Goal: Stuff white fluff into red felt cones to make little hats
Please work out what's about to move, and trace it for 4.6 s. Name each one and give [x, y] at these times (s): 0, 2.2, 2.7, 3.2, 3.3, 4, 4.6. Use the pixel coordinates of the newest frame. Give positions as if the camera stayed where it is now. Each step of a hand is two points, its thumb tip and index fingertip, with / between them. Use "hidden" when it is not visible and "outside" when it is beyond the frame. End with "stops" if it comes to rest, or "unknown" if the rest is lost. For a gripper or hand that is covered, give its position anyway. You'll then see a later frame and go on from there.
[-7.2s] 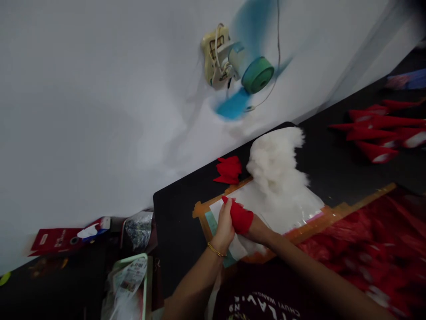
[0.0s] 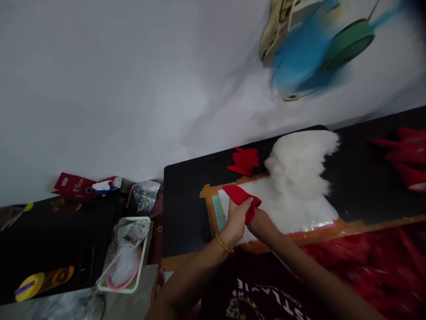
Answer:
left hand: [251, 197]/[244, 195] [256, 198]/[236, 186] [251, 196]/[239, 187] [248, 199]/[238, 190] [240, 195]/[238, 190] [238, 196]/[232, 184] [233, 187]/[236, 188]

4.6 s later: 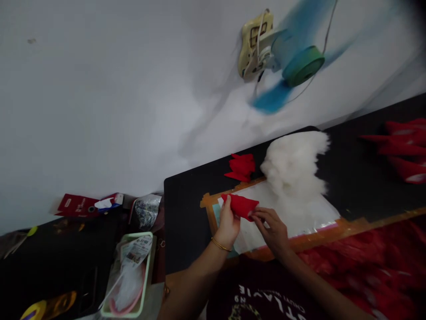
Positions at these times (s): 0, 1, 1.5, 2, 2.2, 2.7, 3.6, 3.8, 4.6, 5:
red felt cone: [242, 206] [232, 206] [224, 207] [216, 220] [221, 216] [231, 211] [233, 212] [230, 212] [241, 209] [242, 213]
left hand: [230, 194]/[233, 195] [221, 194]/[224, 197] [219, 197]/[222, 200] [207, 210]/[209, 212] [213, 207]/[218, 209] [225, 200]/[228, 202] [235, 207]/[235, 206] [229, 204]/[229, 204] [236, 217]/[232, 206] [238, 221]/[236, 209]
right hand: [255, 217]/[252, 215] [252, 210]/[248, 204] [238, 214]/[234, 214] [239, 226]/[236, 227] [238, 222]/[235, 219] [234, 228]/[228, 225] [239, 224]/[236, 224] [249, 214]/[244, 210] [247, 218]/[245, 211] [250, 221]/[250, 216]

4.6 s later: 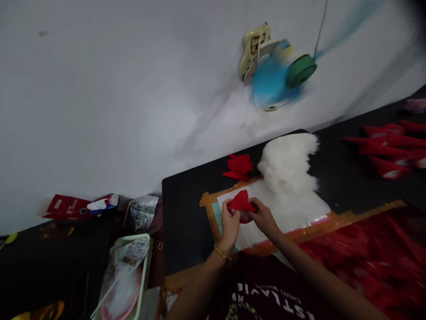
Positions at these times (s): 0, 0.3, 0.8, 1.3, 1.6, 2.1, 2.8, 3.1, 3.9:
red felt cone: [242, 204] [243, 207] [240, 208] [236, 210] [245, 206] [238, 205] [228, 205] [232, 206] [237, 213]
left hand: [237, 211]/[234, 201] [239, 215]/[238, 204] [240, 217]/[236, 204] [238, 217]/[239, 212] [228, 209]/[226, 204] unknown
right hand: [248, 211]/[246, 205] [251, 215]/[250, 210] [247, 209]/[248, 206] [244, 211]/[245, 210] [256, 209]/[259, 207] [249, 227]/[238, 221] [235, 226]/[236, 225] [232, 227]/[232, 228] [241, 208]/[235, 197]

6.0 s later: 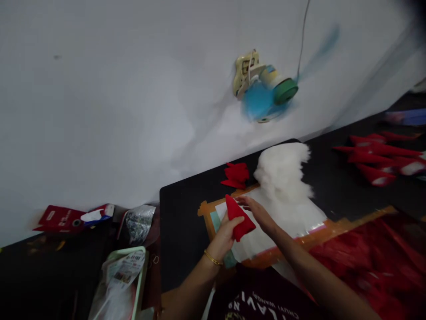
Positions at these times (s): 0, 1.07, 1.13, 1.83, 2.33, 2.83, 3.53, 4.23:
red felt cone: [238, 219] [225, 226] [228, 226] [245, 231] [257, 233] [258, 227] [263, 220] [239, 221]
tuft of white fluff: hidden hidden hidden hidden [262, 215] [283, 217] [272, 226] [245, 226]
left hand: [244, 218]/[238, 210] [217, 209]/[220, 214] [220, 209]/[223, 215] [245, 219]/[241, 220] [248, 219]/[247, 222] [249, 218]/[253, 217] [260, 212]/[251, 207] [237, 210]/[235, 211]
right hand: [247, 198]/[239, 203] [244, 243]/[240, 234] [242, 246]/[237, 234] [271, 226]/[261, 218] [268, 215]/[268, 218] [288, 212]/[283, 207] [278, 229]/[271, 231] [249, 227]/[243, 227]

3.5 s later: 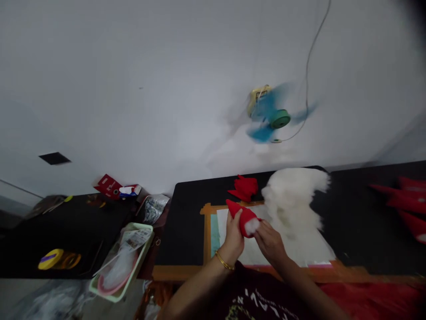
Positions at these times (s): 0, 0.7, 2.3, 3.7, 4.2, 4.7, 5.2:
red felt cone: [244, 219] [226, 216] [245, 228] [237, 222] [231, 221] [232, 225] [233, 220]
tuft of white fluff: [252, 227] [232, 224] hidden hidden [237, 225] [235, 231] [238, 224]
left hand: [241, 210]/[238, 206] [225, 205]/[225, 207] [234, 208]/[244, 208] [233, 206]/[233, 208] [229, 208]/[232, 214] stops
right hand: [255, 229]/[251, 231] [234, 225]/[231, 224] [243, 240]/[236, 221] [242, 239]/[236, 234] [241, 243]/[228, 229] [245, 239]/[240, 228] [249, 240]/[241, 227]

